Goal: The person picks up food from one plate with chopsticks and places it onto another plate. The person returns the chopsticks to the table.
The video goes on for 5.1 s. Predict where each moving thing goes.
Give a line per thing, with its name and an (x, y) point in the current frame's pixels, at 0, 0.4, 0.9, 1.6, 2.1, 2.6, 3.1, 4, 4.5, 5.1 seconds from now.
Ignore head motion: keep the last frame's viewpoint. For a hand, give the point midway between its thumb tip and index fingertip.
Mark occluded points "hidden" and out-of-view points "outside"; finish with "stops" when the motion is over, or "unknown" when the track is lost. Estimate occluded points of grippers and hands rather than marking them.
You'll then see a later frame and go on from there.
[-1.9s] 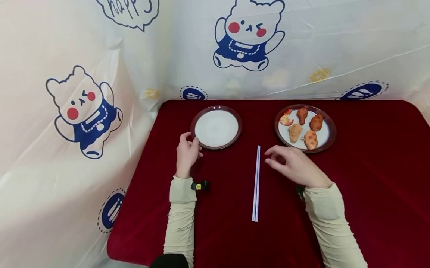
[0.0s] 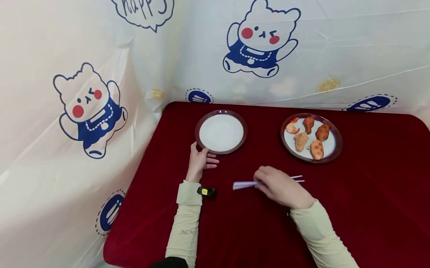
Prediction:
pair of lavender chopsticks: (268, 182) (311, 164) (321, 163) (328, 166) (330, 165) (347, 157) (357, 152) (345, 150) (338, 149) (351, 150)
right hand: (251, 186) (304, 161) (313, 161) (314, 160) (315, 156) (336, 146) (353, 140) (345, 139) (337, 138) (349, 140)

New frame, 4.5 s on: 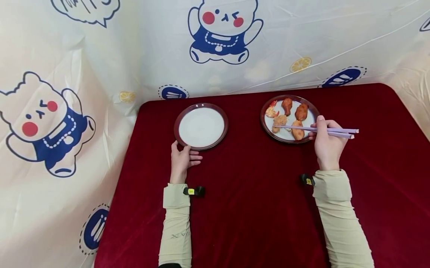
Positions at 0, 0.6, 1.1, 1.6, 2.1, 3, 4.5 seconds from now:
pair of lavender chopsticks: (314, 130) (326, 129) (319, 129) (316, 130) (317, 129) (319, 128) (311, 126)
pale breaded chicken piece: (280, 123) (282, 122) (280, 121) (278, 120) (277, 118) (279, 115) (270, 111)
right hand: (312, 119) (324, 119) (315, 117) (310, 118) (314, 117) (317, 117) (309, 117)

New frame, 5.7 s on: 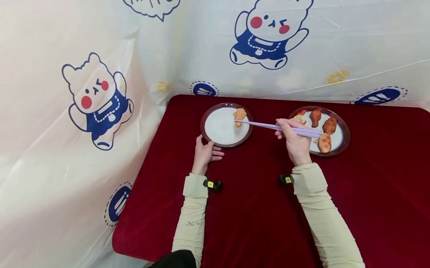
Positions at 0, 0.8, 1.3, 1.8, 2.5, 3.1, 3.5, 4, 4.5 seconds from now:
pair of lavender chopsticks: (277, 127) (249, 125) (243, 123) (241, 121) (240, 120) (241, 120) (241, 118) (246, 118) (258, 118)
pale breaded chicken piece: (240, 116) (222, 121) (219, 118) (218, 115) (217, 113) (217, 113) (216, 112) (218, 113) (220, 114)
right hand: (272, 119) (242, 118) (234, 115) (230, 115) (227, 113) (230, 112) (232, 109) (239, 108) (252, 108)

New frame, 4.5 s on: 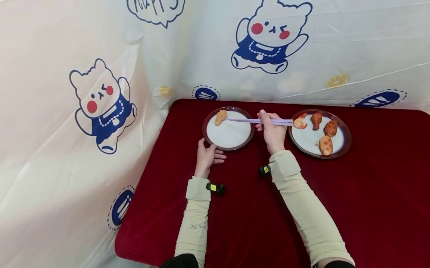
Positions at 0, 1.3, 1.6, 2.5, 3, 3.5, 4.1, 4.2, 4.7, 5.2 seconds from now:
pair of lavender chopsticks: (260, 121) (338, 125) (337, 127) (332, 125) (330, 128) (333, 130) (336, 132) (337, 132) (333, 134) (332, 134)
right hand: (254, 111) (335, 115) (335, 117) (331, 116) (328, 118) (332, 119) (334, 122) (333, 123) stops

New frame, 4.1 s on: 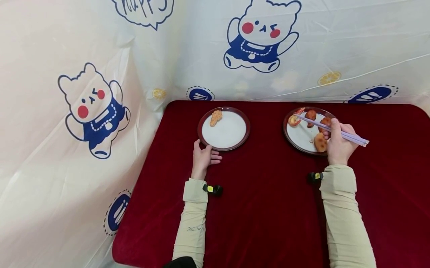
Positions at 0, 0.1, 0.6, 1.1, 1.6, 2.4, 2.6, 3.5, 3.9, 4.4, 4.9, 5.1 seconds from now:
pair of lavender chopsticks: (329, 129) (330, 129) (326, 131) (325, 132) (327, 130) (325, 129) (320, 129) (292, 128) (273, 128) (260, 130) (254, 131) (252, 131)
orange shrimp: (294, 118) (294, 119) (294, 123) (293, 123) (295, 120) (292, 117) (288, 117) (261, 118) (245, 121) (234, 124) (230, 126) (229, 126)
right hand: (327, 120) (326, 120) (326, 121) (325, 122) (327, 121) (325, 119) (317, 120) (287, 119) (267, 121) (253, 123) (246, 124) (244, 125)

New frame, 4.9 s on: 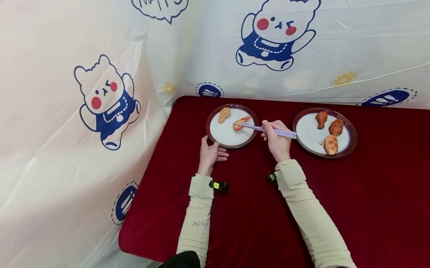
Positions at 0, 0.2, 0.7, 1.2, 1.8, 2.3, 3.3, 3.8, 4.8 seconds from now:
pair of lavender chopsticks: (265, 130) (263, 129) (259, 128) (262, 127) (266, 126) (262, 122) (263, 122) (275, 123) (343, 129)
right hand: (257, 123) (255, 123) (250, 122) (252, 121) (258, 118) (253, 116) (254, 116) (271, 115) (343, 120)

